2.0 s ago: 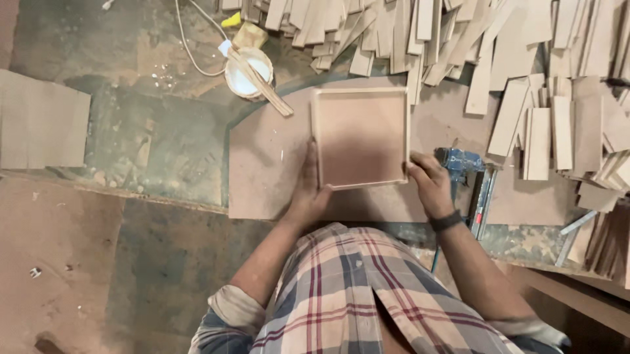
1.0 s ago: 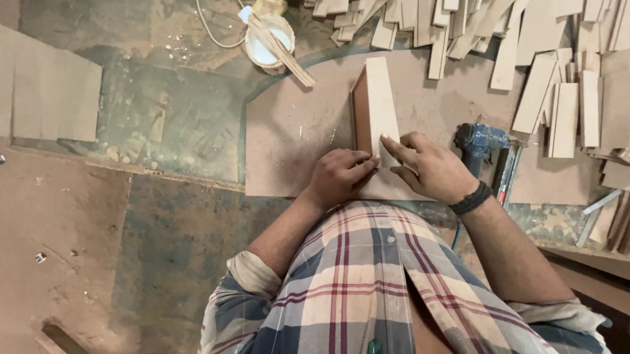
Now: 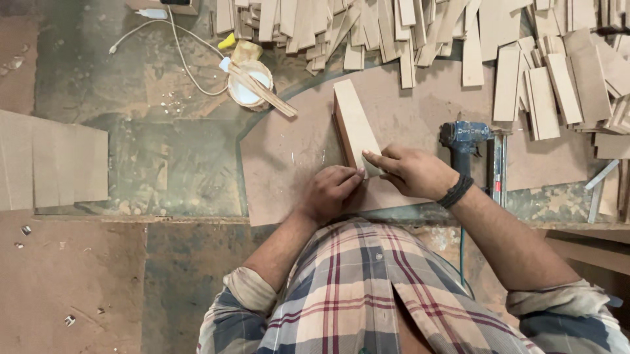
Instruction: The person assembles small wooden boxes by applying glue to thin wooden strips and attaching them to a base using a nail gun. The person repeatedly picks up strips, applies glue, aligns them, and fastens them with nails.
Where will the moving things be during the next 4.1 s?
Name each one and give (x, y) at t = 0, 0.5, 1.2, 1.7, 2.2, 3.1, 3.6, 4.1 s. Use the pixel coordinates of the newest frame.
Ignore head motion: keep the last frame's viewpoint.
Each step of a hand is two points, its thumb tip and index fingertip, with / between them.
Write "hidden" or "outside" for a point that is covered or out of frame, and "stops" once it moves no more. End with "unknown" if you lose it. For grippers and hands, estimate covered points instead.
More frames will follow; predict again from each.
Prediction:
shallow square wooden box: (355, 130) (355, 131) (357, 131) (362, 130) (375, 135) (389, 131) stops
blue pneumatic nail gun: (471, 157) (471, 157) (471, 157) (475, 158) (478, 218) (463, 208) (469, 201) (471, 200)
left hand: (357, 184)/(363, 172) (360, 186)/(365, 175) (365, 181)/(363, 175) (368, 181)/(367, 174) (385, 192)/(384, 177) (406, 183)/(407, 176) stops
right hand: (383, 177)/(364, 153) (387, 179)/(365, 155) (403, 169)/(395, 147) (459, 176)/(489, 155) (493, 215)/(482, 231) (493, 216)/(489, 248) (504, 204)/(482, 220) (510, 204)/(489, 223)

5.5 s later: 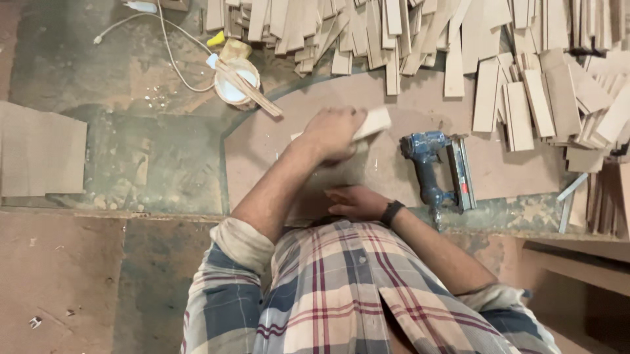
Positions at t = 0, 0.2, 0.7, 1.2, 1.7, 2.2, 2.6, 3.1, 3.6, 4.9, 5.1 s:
shallow square wooden box: (345, 148) (343, 168) (343, 115) (351, 113) (359, 110) (364, 115) (359, 118) (356, 114) (350, 111) stops
left hand: (352, 144)/(360, 117) (357, 167)/(369, 148) (340, 136)/(358, 127) (346, 165)/(345, 143) (354, 165)/(358, 146) (367, 170)/(362, 149) (358, 169)/(358, 152) (347, 163)/(355, 149) (339, 161)/(349, 150) (341, 163)/(347, 156) (342, 163)/(347, 156)
right hand: (336, 210)/(331, 190) (369, 203)/(368, 190) (344, 181)/(346, 169) (355, 166)/(361, 140) (363, 163)/(366, 148) (385, 170)/(388, 142) (385, 205)/(391, 159) (374, 198)/(389, 156) (362, 164)/(360, 132) (363, 159)/(355, 139) (363, 164)/(356, 137)

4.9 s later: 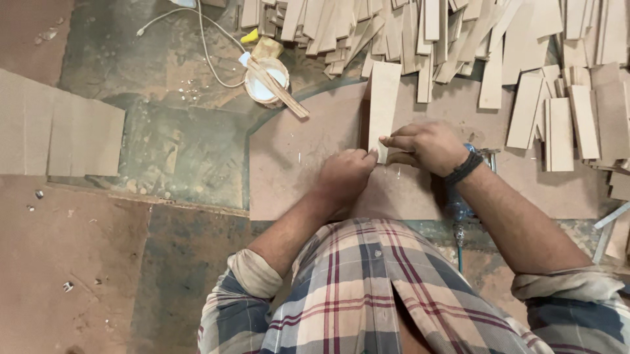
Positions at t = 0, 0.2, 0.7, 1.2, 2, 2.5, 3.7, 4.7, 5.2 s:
shallow square wooden box: (380, 113) (381, 112) (385, 111) (387, 113) (406, 125) (421, 134) (425, 136) (429, 131) (430, 132)
blue pneumatic nail gun: (468, 187) (468, 187) (468, 187) (477, 181) (467, 237) (485, 224) (481, 219) (474, 215) (474, 216)
left hand: (367, 164)/(373, 157) (368, 164)/(373, 158) (374, 160)/(378, 155) (375, 160)/(383, 156) (397, 179)/(404, 173) (415, 188)/(423, 181) (426, 191)/(423, 188) (422, 190)/(437, 169) (420, 190)/(438, 166)
right hand: (390, 162)/(383, 141) (389, 167)/(385, 139) (391, 169)/(393, 151) (433, 174)/(458, 156) (480, 234)/(464, 249) (523, 232)/(488, 253) (524, 233)/(488, 240) (524, 230)/(494, 255) (532, 235)/(501, 255)

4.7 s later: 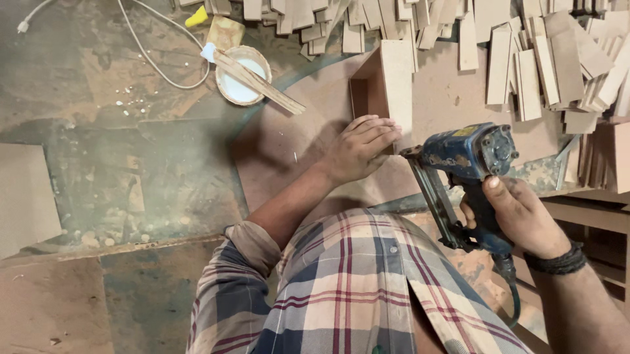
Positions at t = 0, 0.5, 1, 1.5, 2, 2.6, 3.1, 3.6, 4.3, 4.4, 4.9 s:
shallow square wooden box: (386, 94) (387, 96) (377, 91) (331, 74) (348, 105) (329, 99) (327, 98) (325, 98) (324, 104) stops
blue pneumatic nail gun: (463, 180) (464, 181) (452, 134) (448, 150) stops
left hand: (388, 156)/(400, 133) (386, 156)/(402, 130) (386, 136)/(357, 78) (337, 110)/(317, 68) (320, 124)/(314, 108) (341, 156)/(344, 135) (336, 156)/(340, 138) (334, 161)/(337, 137) (337, 185)/(331, 160) (334, 185)/(328, 160) (332, 174)/(333, 152)
right hand: (491, 178)/(465, 204) (499, 180)/(470, 202) (426, 136)/(441, 127) (349, 115)/(340, 114) (377, 114)/(381, 81) (355, 150)/(354, 138) (351, 148)/(351, 140) (350, 153)/(347, 136) (343, 160)/(342, 147) (346, 161)/(341, 149) (353, 163)/(337, 147)

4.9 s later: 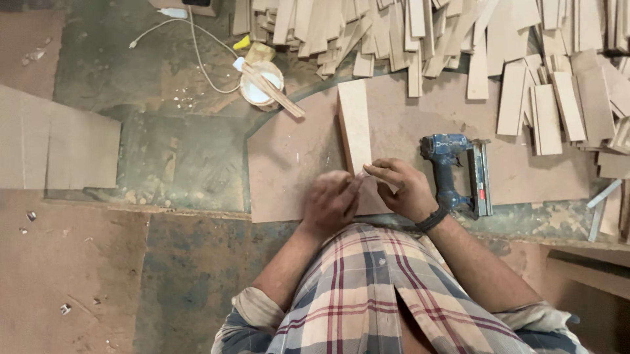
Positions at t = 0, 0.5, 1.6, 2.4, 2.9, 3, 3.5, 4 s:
shallow square wooden box: (354, 128) (355, 130) (382, 135) (387, 135) (388, 136) (387, 136) (387, 135) (357, 133)
blue pneumatic nail gun: (456, 172) (456, 174) (454, 217) (459, 215) (470, 218) (470, 218) (470, 218) (480, 155)
left hand: (358, 192)/(360, 171) (359, 185)/(357, 164) (392, 192)/(393, 177) (397, 194)/(399, 179) (396, 196)/(400, 179) (396, 195)/(400, 180) (397, 195)/(400, 179) (383, 176)/(357, 140)
right hand: (380, 185)/(365, 167) (427, 187)/(462, 156) (480, 225)/(465, 250) (487, 214)/(473, 248) (502, 218)/(483, 249) (502, 221)/(483, 251) (504, 218)/(480, 242) (470, 168)/(501, 152)

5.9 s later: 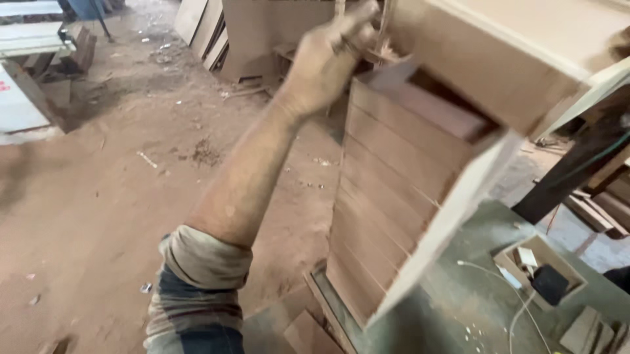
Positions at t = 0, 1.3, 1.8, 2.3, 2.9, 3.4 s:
shallow square wooden box: (507, 49) (469, 84) (469, 83) hidden hidden hidden
left hand: (368, 33)/(372, 14) (366, 85)/(366, 72) (371, 81)/(370, 69) (343, 313)/(348, 317) outside outside

